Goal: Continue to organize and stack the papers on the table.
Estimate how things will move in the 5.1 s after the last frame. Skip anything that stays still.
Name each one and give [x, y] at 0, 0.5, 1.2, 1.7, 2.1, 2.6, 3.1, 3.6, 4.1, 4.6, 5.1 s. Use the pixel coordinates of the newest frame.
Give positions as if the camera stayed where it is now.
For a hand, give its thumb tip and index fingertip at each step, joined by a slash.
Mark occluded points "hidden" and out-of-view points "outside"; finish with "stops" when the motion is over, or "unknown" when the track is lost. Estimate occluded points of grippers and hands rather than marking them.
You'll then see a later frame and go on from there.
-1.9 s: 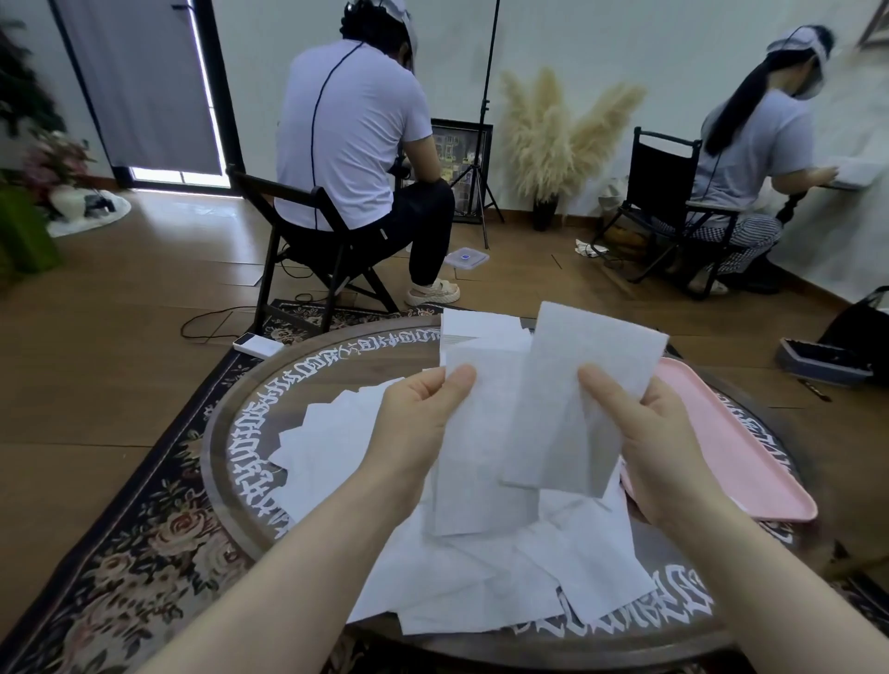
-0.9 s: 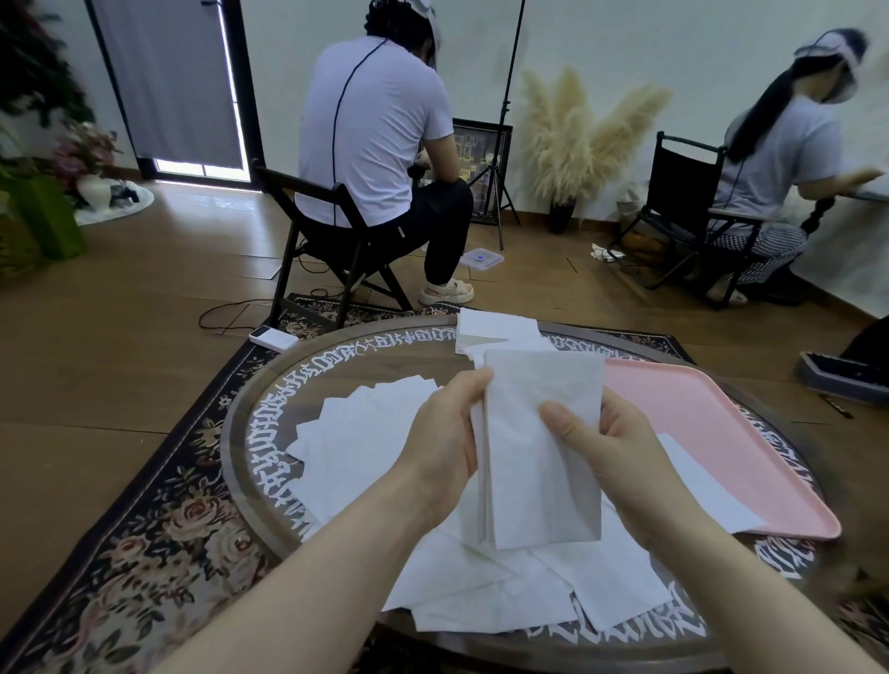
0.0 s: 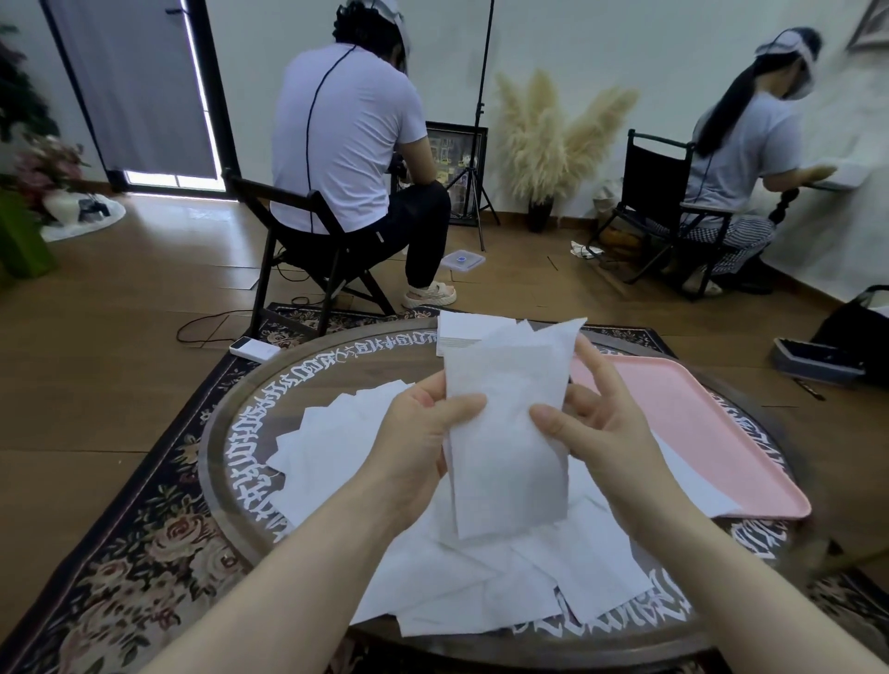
bunch of white paper napkins: [508, 435] [516, 440] [507, 455] [506, 452] [536, 450] [533, 422] [536, 450] [522, 448] [525, 446] [521, 459] [503, 449]
left hand: [483, 402]/[499, 372] [483, 425]/[516, 385] [466, 390]/[471, 346] [461, 384]/[468, 345] [463, 394]/[486, 377] [477, 371]/[495, 389] [474, 379]/[485, 385] [478, 377]/[479, 381] [452, 369]/[462, 361] [491, 397]/[504, 410] [456, 373]/[465, 375]
right hand: [530, 405]/[564, 327] [536, 411]/[531, 388] [526, 443]/[521, 427] [525, 429]/[516, 415] [579, 387]/[565, 372] [597, 369]/[579, 366] [574, 380]/[554, 379] [564, 387]/[548, 393] [578, 380]/[563, 382] [550, 394]/[538, 404] [529, 420]/[525, 430]

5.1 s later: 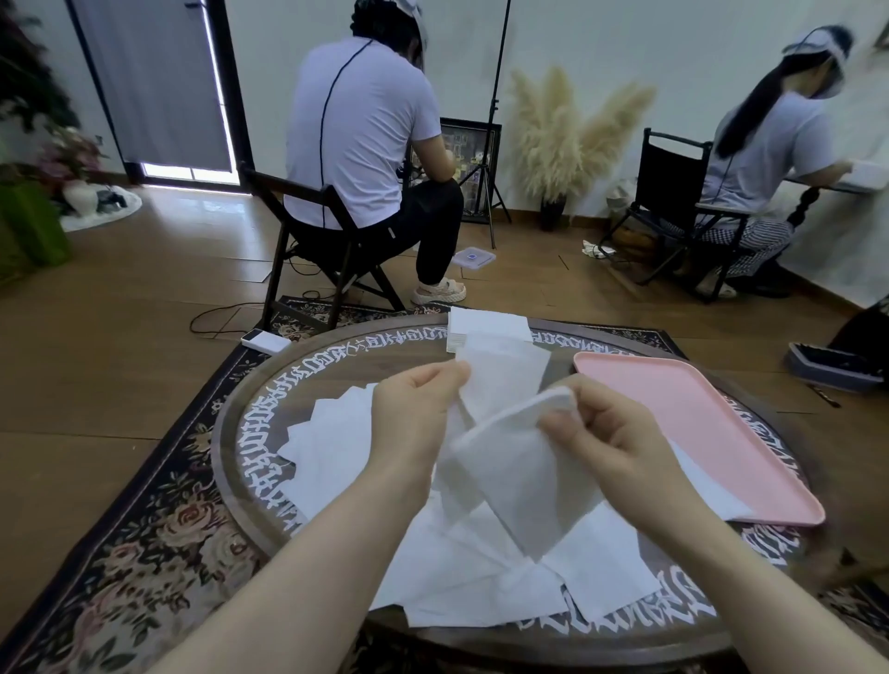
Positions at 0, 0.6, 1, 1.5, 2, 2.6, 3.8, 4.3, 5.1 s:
bunch of white paper napkins: [514, 445] [550, 449] [551, 450] [542, 446] [546, 425] [541, 421] [531, 435] [536, 448] [505, 434]
left hand: [468, 368]/[478, 370] [496, 381]/[513, 379] [505, 384]/[525, 383] [509, 394]/[518, 379] [523, 414]/[523, 380] [502, 384]/[518, 352] [482, 355]/[502, 361] [480, 379]/[468, 310] [477, 381]/[485, 398]
right hand: [541, 416]/[537, 426] [577, 382]/[558, 381] [575, 383]/[558, 383] [568, 380]/[557, 378] [553, 395]/[584, 334] [556, 405]/[558, 386] [560, 428]/[539, 400] [554, 414]/[534, 388] [517, 453]/[516, 456]

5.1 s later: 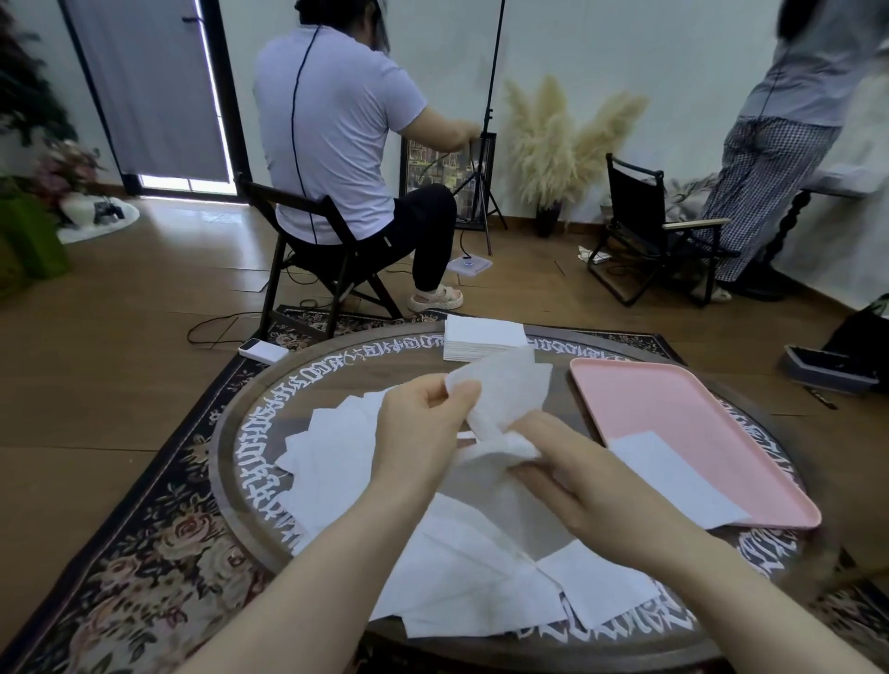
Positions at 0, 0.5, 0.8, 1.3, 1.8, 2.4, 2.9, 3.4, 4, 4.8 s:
bunch of white paper napkins: [500, 442] [535, 440] [550, 427] [550, 438] [548, 441] [546, 444] [504, 429] [495, 406] [537, 443] [541, 446]
left hand: [472, 389]/[481, 407] [482, 373]/[494, 362] [488, 389]/[498, 335] [494, 390]/[513, 377] [508, 397]/[525, 385] [517, 403]/[515, 389] [469, 385]/[474, 379] [385, 380]/[391, 376] [476, 400]/[490, 391] [499, 406]/[518, 397]
right hand: [512, 461]/[511, 464] [567, 405]/[544, 387] [576, 392]/[558, 380] [571, 399]/[549, 383] [563, 399]/[546, 387] [558, 401]/[542, 388] [555, 408]/[544, 422] [629, 367]/[615, 372] [556, 404]/[553, 388] [547, 398]/[542, 394]

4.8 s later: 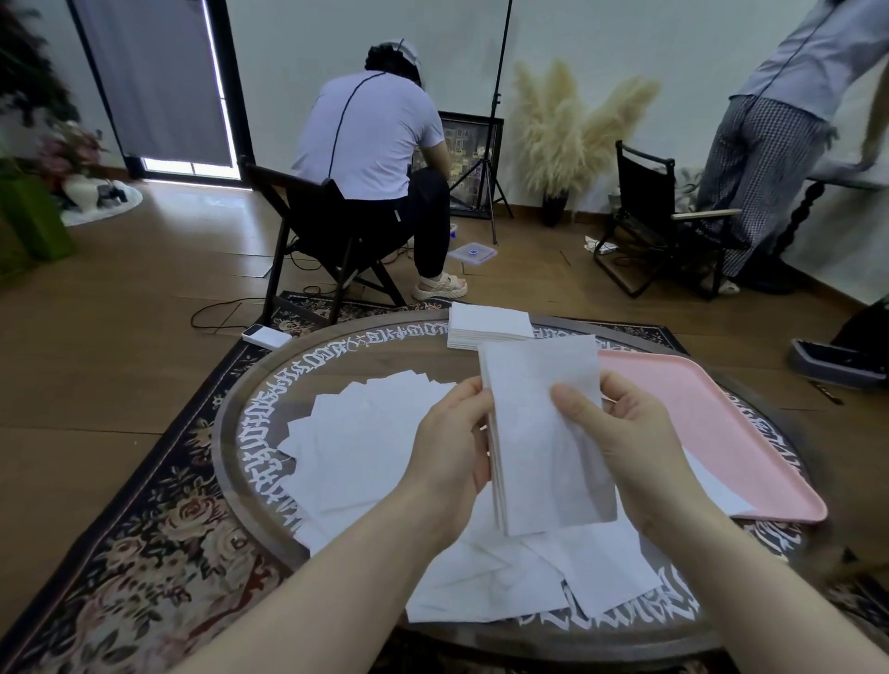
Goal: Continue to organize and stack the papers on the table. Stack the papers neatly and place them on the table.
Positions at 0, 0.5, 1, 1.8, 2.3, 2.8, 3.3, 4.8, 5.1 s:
bunch of white paper napkins: [547, 435] [546, 433] [487, 408] [488, 419] [494, 430] [493, 327] [490, 319] stops
left hand: [506, 393]/[524, 385] [518, 410]/[536, 391] [451, 375]/[469, 369] [430, 414]/[419, 421] [438, 436]/[428, 442] [453, 315]/[450, 319] [451, 310]/[457, 311] [457, 341]/[459, 298] [454, 389]/[463, 358]
right hand: [554, 386]/[549, 382] [552, 385]/[551, 384] [546, 385]/[527, 389] [525, 420]/[536, 417] [527, 455]/[532, 432] [531, 341]/[534, 348] [527, 323]/[528, 319] [545, 342]/[554, 313] [620, 423]/[629, 405]

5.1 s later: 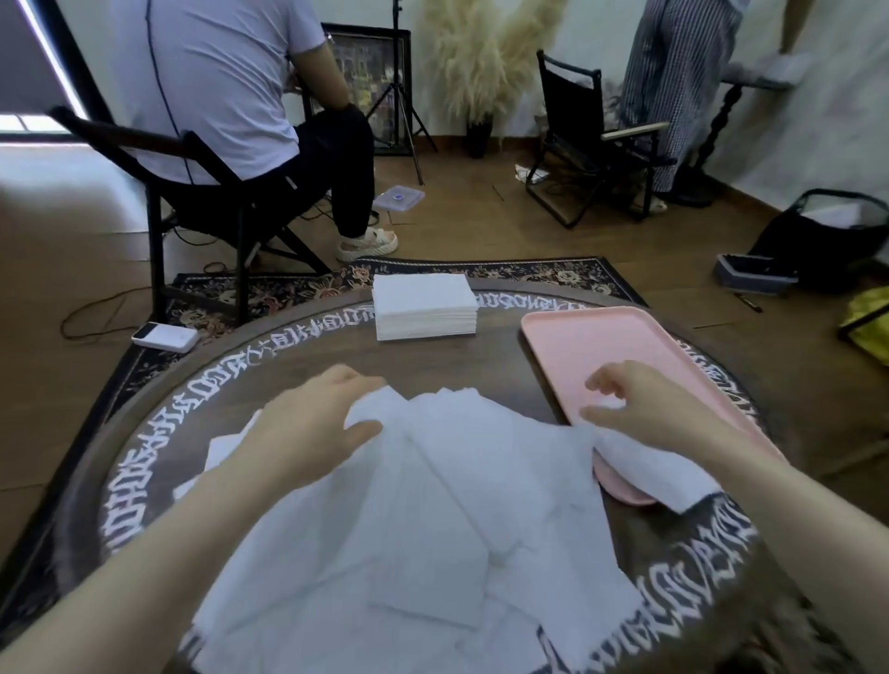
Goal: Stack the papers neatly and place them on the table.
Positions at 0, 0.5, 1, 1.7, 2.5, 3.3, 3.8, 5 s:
single white paper napkin: [656, 464] [627, 442] [473, 474] [464, 499] [446, 499] hidden hidden hidden
loose bunch of white paper napkins: hidden hidden hidden hidden [472, 497] [448, 476] [531, 404] [444, 430]
left hand: [383, 411]/[389, 366] [382, 625]/[389, 539] [376, 650]/[387, 560] [398, 586]/[407, 495] [354, 574]/[364, 491] [327, 578]/[319, 480] [361, 466]/[354, 435] [299, 405]/[333, 420]
right hand: [579, 409]/[585, 383] [662, 492]/[666, 496] [491, 487]/[484, 482] [503, 470]/[533, 484] [459, 465]/[467, 448] [437, 487]/[444, 464] [527, 416]/[508, 392] [509, 467]/[482, 420]

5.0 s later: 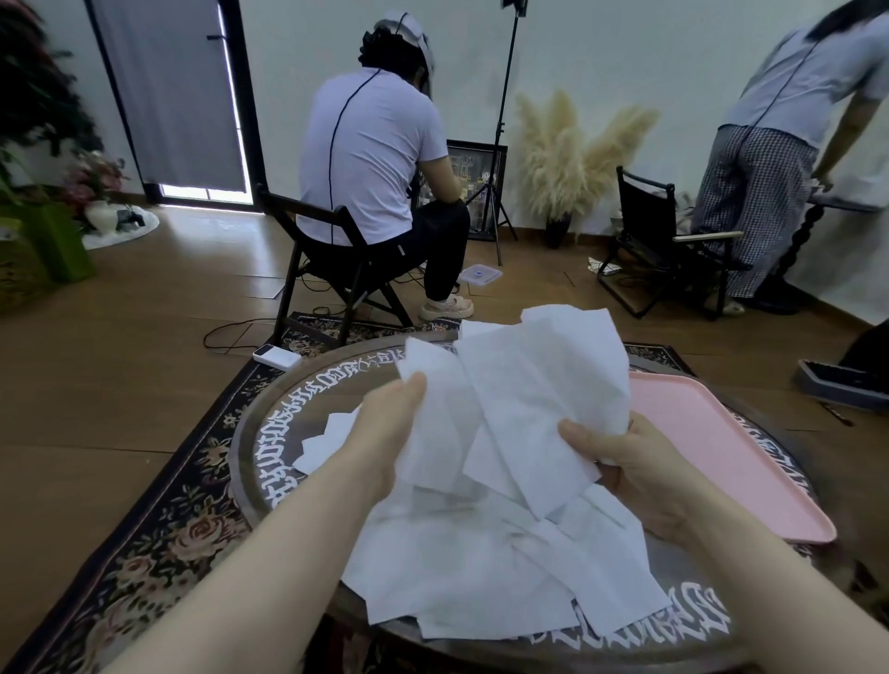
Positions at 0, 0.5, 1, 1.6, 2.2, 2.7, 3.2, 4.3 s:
loose bunch of white paper napkins: [517, 406] [528, 431] [524, 419] [517, 423] [496, 438] [505, 452] [531, 421] [532, 441]
left hand: [419, 375]/[438, 390] [481, 430]/[488, 399] [449, 414]/[451, 380] [462, 386]/[477, 374] [474, 380]/[497, 393] [490, 385]/[507, 400] [479, 415]/[455, 336] [489, 417]/[475, 344]
right hand: [563, 430]/[545, 407] [575, 396]/[555, 400] [611, 380]/[602, 365] [561, 395]/[540, 391] [508, 412]/[513, 388] [525, 423]/[528, 414] [591, 385]/[579, 358] [555, 416]/[539, 401]

